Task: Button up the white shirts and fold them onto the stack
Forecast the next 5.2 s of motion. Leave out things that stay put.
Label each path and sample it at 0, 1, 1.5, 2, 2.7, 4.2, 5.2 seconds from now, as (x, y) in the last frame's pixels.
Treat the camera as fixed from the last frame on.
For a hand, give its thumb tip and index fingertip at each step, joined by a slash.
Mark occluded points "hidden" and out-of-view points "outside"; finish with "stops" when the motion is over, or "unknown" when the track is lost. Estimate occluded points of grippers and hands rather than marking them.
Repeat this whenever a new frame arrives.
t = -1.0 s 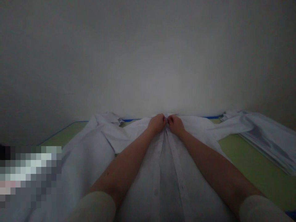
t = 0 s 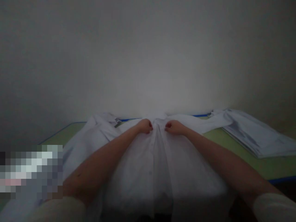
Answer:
white long-sleeved button-up shirt: (160, 152) (161, 155) (161, 149) (161, 148) (162, 147) (161, 145) (161, 144)
right hand: (166, 129)/(166, 128) (161, 127)/(162, 125) (160, 128)/(162, 129) (155, 120)/(159, 120) (157, 120)/(158, 122) (159, 118)/(158, 118) (157, 123)/(160, 116)

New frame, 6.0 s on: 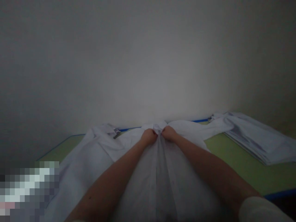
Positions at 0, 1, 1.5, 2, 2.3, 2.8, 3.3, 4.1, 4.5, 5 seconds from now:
left hand: (157, 136)/(156, 138) (159, 136)/(158, 133) (158, 136)/(157, 135) (158, 135)/(157, 133) (158, 136)/(157, 132) (158, 137)/(157, 133) (157, 136)/(157, 134) (157, 136)/(158, 131) (155, 151)/(154, 151) (155, 148)/(156, 149)
right hand: (163, 132)/(163, 134) (161, 136)/(159, 138) (160, 136)/(157, 138) (159, 137)/(158, 135) (159, 137)/(158, 135) (162, 136)/(161, 137) (161, 136)/(161, 137) (158, 135)/(158, 135) (162, 151)/(165, 146) (166, 146)/(167, 148)

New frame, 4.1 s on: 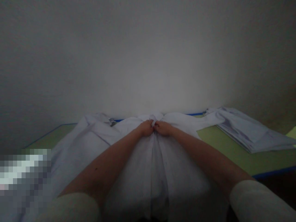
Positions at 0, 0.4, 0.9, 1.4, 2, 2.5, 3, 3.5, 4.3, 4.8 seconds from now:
left hand: (154, 128)/(155, 124) (151, 143)/(149, 144) (151, 140)/(152, 141) (155, 141)/(154, 143) (156, 142)/(155, 146) (154, 143)/(156, 143) (155, 143)/(156, 144) (154, 142)/(156, 143) (152, 143)/(154, 144) (153, 143)/(153, 143)
right hand: (154, 127)/(155, 127) (158, 143)/(161, 139) (163, 138)/(163, 141) (161, 133)/(162, 136) (159, 140)/(158, 142) (159, 143)/(159, 144) (161, 140)/(163, 143) (158, 141)/(158, 143) stops

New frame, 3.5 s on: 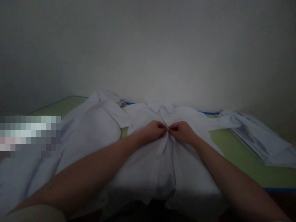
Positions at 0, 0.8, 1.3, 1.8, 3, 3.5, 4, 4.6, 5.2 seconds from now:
white long-sleeved button-up shirt: (168, 140) (167, 141) (166, 140) (165, 140) (168, 141) (169, 143) (174, 147) (172, 147) (171, 147)
left hand: (166, 132)/(166, 133) (163, 133)/(165, 134) (163, 133)/(164, 133) (164, 133)/(168, 126) (161, 159)/(158, 158) (161, 158)/(160, 159) (172, 164)/(171, 165) (170, 164)/(171, 164) (171, 166)/(171, 162)
right hand: (170, 132)/(169, 134) (169, 132)/(167, 133) (168, 132)/(167, 133) (169, 134)/(167, 135) (170, 159)/(175, 155) (177, 156)/(178, 155) (180, 157)/(185, 164) (177, 167)/(179, 171) (175, 166)/(175, 168)

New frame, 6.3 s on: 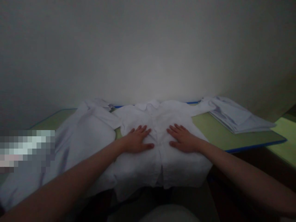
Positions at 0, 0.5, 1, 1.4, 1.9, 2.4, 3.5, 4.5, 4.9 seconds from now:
white long-sleeved button-up shirt: (158, 132) (156, 126) (157, 122) (158, 124) (159, 127) (159, 127) (158, 128) (157, 133) (160, 133)
left hand: (153, 147)/(152, 129) (150, 127)/(144, 114) (154, 143)/(154, 143) (154, 143)/(156, 145) (158, 148)/(159, 151) (159, 149)/(158, 145) (156, 151)/(157, 148) (70, 188)/(87, 175) unknown
right hand: (171, 143)/(168, 130) (163, 125)/(162, 116) (156, 143)/(162, 140) (162, 143)/(163, 144) (166, 146)/(168, 150) (165, 150)/(167, 154) (163, 152)/(163, 153) (189, 167)/(177, 149) (167, 146)/(161, 140)

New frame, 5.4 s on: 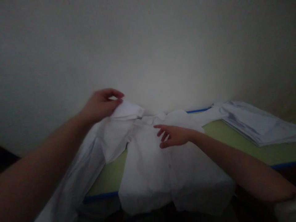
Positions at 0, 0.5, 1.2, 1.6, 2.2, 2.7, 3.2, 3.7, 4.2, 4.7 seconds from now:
left hand: (123, 101)/(123, 97) (165, 118)/(163, 118) (171, 123)/(171, 122) (169, 122)/(171, 120) (168, 119)/(169, 122) (166, 118)/(166, 119) (168, 119)/(168, 121) stops
right hand: (162, 149)/(154, 128) (170, 119)/(168, 119) (173, 124)/(174, 119) (171, 123)/(173, 118) (169, 126)/(168, 117) (172, 121)/(174, 119) (172, 121)/(171, 119) (172, 121)/(172, 121) stops

